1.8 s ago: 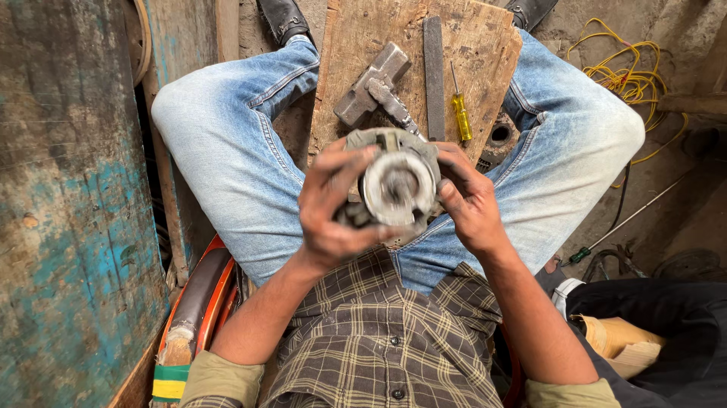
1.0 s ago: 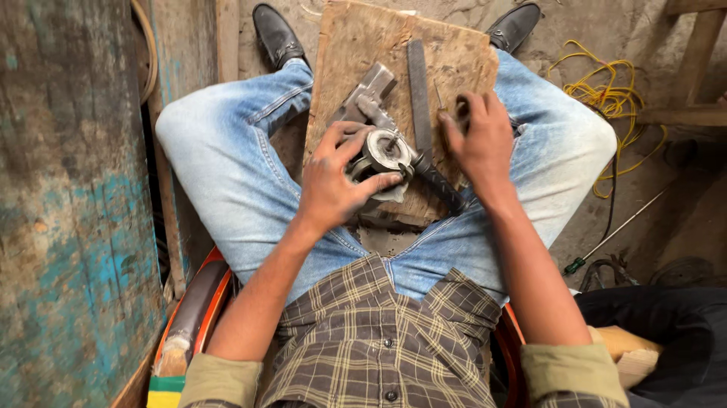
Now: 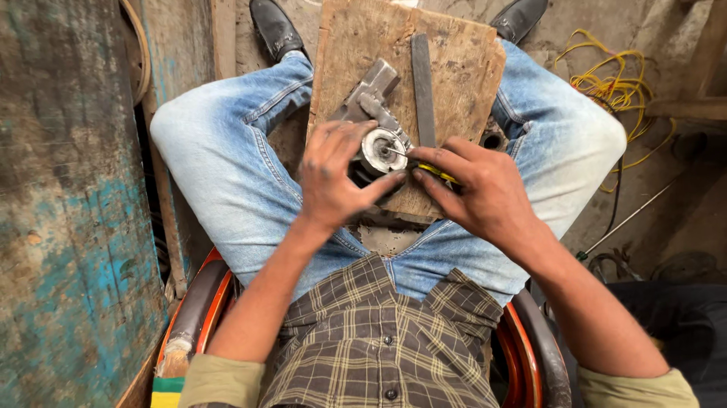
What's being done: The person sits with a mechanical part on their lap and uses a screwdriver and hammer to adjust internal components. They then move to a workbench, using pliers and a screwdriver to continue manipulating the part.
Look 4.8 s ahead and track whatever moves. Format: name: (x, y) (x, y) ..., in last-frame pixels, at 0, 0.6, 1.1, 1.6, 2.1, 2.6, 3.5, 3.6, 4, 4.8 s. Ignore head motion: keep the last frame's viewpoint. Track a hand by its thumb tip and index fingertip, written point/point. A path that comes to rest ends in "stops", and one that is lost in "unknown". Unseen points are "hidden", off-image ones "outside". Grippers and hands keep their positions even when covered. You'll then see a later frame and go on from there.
grey metal motor assembly: (381, 159) (387, 157) (390, 156) (386, 160) (387, 160) (386, 162) (380, 174) (382, 180) (374, 219) outside
small yellow screwdriver: (427, 169) (408, 157) (416, 167) (416, 174) (411, 168) (420, 180) (444, 122) (427, 123) (427, 129) (429, 109)
left hand: (398, 176)/(372, 126) (406, 175)/(384, 123) (404, 169)/(383, 123) (402, 172)/(373, 134) (407, 175)/(372, 137) (405, 174)/(370, 139) (398, 190)/(371, 142) (397, 199)/(363, 145) (385, 251)/(357, 183) outside
right hand: (419, 180)/(413, 156) (416, 182)/(410, 158) (428, 192)/(420, 164) (422, 191)/(415, 165) (426, 195)/(415, 165) (422, 187)/(412, 161) (439, 126)/(448, 97) (432, 129)/(439, 99) (427, 133)/(433, 107) outside

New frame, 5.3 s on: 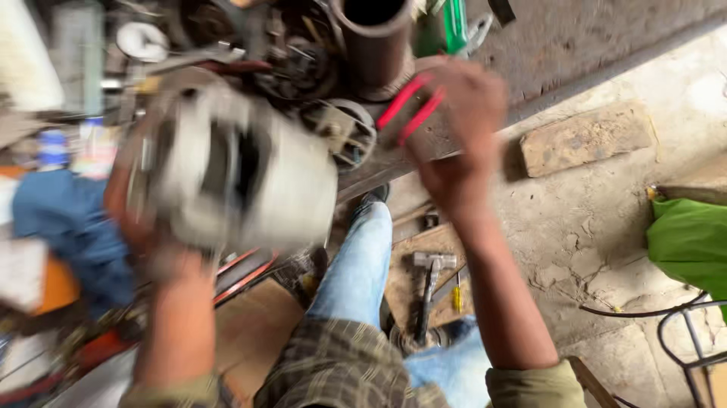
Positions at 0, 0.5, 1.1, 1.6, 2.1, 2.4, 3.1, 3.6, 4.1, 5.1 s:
grey metal motor assembly: (233, 172) (341, 8) (360, 51) (360, 46) (364, 64) (365, 79) outside outside outside outside
left hand: (186, 166)/(156, 118) (365, 13)/outside (388, 68)/(327, 11) (392, 58)/(326, 8) (402, 55)/(328, 32) (401, 31)/(328, 14) outside outside (526, 9)/outside (400, 46)/(374, 43)
right hand: (390, 129)/(400, 86) (576, 331)/(583, 310) (550, 140)/(546, 113) (513, 82)/(504, 49) (425, 111)/(400, 53) (384, 104)/(363, 53) (563, 62)/(568, 9) outside outside outside

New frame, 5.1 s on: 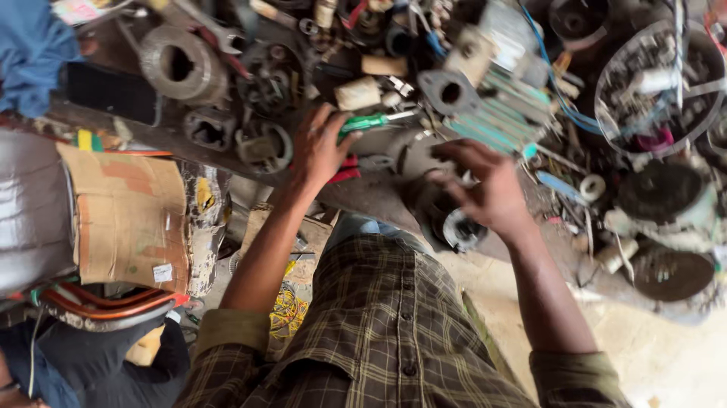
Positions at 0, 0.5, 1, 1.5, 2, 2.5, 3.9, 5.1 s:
red-handled pliers: (354, 168) (354, 168) (354, 168) (354, 168) (439, 182) (583, 207) (515, 314) (695, 330)
large green-handled screwdriver: hidden hidden hidden (293, 139) (339, 219) (510, 234) (555, 288) (561, 249)
left hand: (359, 134)/(348, 115) (346, 142)/(339, 125) (303, 141)/(298, 127) (321, 137)/(319, 124) (363, 231)/(366, 183) (525, 260)/(541, 217) (561, 299)/(603, 294) (551, 254)/(564, 229)

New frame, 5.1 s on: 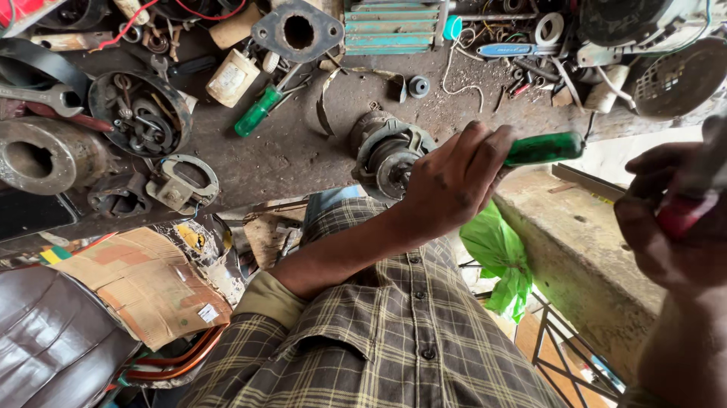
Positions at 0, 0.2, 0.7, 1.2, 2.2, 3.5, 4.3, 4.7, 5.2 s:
grey metal motor assembly: (390, 156) (390, 156) (390, 156) (390, 156) (390, 156) (390, 156) (397, 181) (395, 186) (387, 196)
red-handled pliers: (695, 187) (590, 171) (624, 156) (657, 145) (689, 177) (619, 93) (540, 117) (550, 113) (525, 134)
large green-handled screwdriver: (511, 155) (504, 157) (520, 145) (518, 150) (525, 155) (511, 118) (462, 148) (465, 148) (454, 164)
left hand: (505, 164)/(504, 132) (505, 156)/(505, 128) (511, 152)/(521, 120) (504, 154)/(513, 127) (519, 160)/(530, 125) (508, 136)/(505, 98) (439, 169)/(473, 138) (440, 173)/(470, 133) (463, 202)/(489, 146)
right hand: (619, 208)/(695, 136) (573, 192)/(620, 113) (603, 189)/(656, 126) (644, 170)/(648, 169) (653, 176)/(654, 164) (552, 139)/(613, 66) (508, 162)/(574, 101) (511, 160)/(578, 86) (489, 171)/(550, 101)

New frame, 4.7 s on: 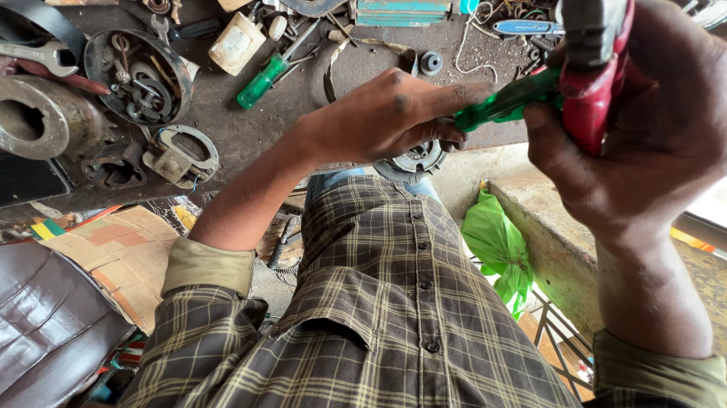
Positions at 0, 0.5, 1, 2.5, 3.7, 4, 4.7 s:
grey metal motor assembly: (409, 156) (400, 143) stops
red-handled pliers: (593, 62) (566, 81) outside (644, 102) (671, 140) (633, 133) (617, 122)
large green-handled screwdriver: (491, 108) (482, 119) (498, 107) (502, 91) (496, 74) (500, 85) (501, 86)
left hand: (459, 139)/(497, 91) (490, 162)/(522, 99) (530, 142)/(495, 137) (519, 140)/(513, 127) (531, 105)/(496, 108) (536, 118)/(506, 118) (536, 114)/(518, 113)
right hand: (543, 118)/(630, 27) (520, 127)/(601, 36) (666, 138)/(700, 108) (614, 149)/(687, 90) (620, 186)/(689, 109) (586, 177)/(664, 105) (576, 168)/(645, 106)

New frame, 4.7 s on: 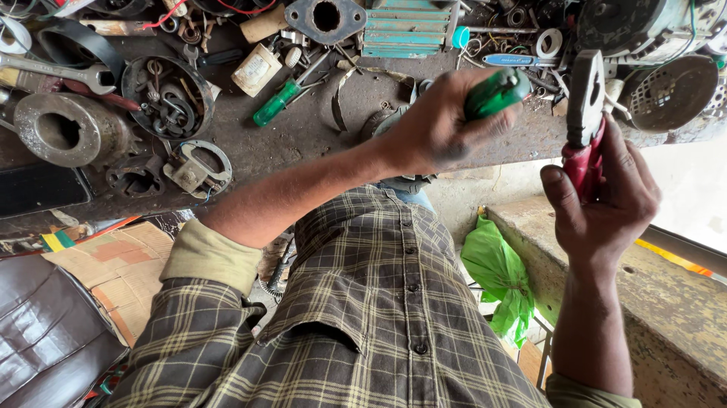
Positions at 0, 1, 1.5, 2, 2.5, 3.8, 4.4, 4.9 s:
red-handled pliers: (584, 130) (631, 173) (713, 194) outside (708, 266) (583, 167) (695, 189) (667, 161)
large green-handled screwdriver: (484, 100) (515, 157) (519, 160) (517, 166) (522, 169) (522, 148) (539, 185) (515, 132)
left hand: (514, 122)/(500, 123) (539, 151)/(528, 142) (534, 153)/(523, 147) (531, 161)/(519, 151) (529, 167)/(519, 150) (536, 147)/(512, 144) (556, 170)/(538, 161) (535, 129)/(514, 112)
right hand: (552, 169)/(607, 117) (593, 208)/(648, 157) (651, 226)/(682, 207) (667, 228)/(692, 213) (641, 232)/(648, 231) (584, 204)/(616, 164) (665, 222)/(652, 193) (627, 198)/(633, 166)

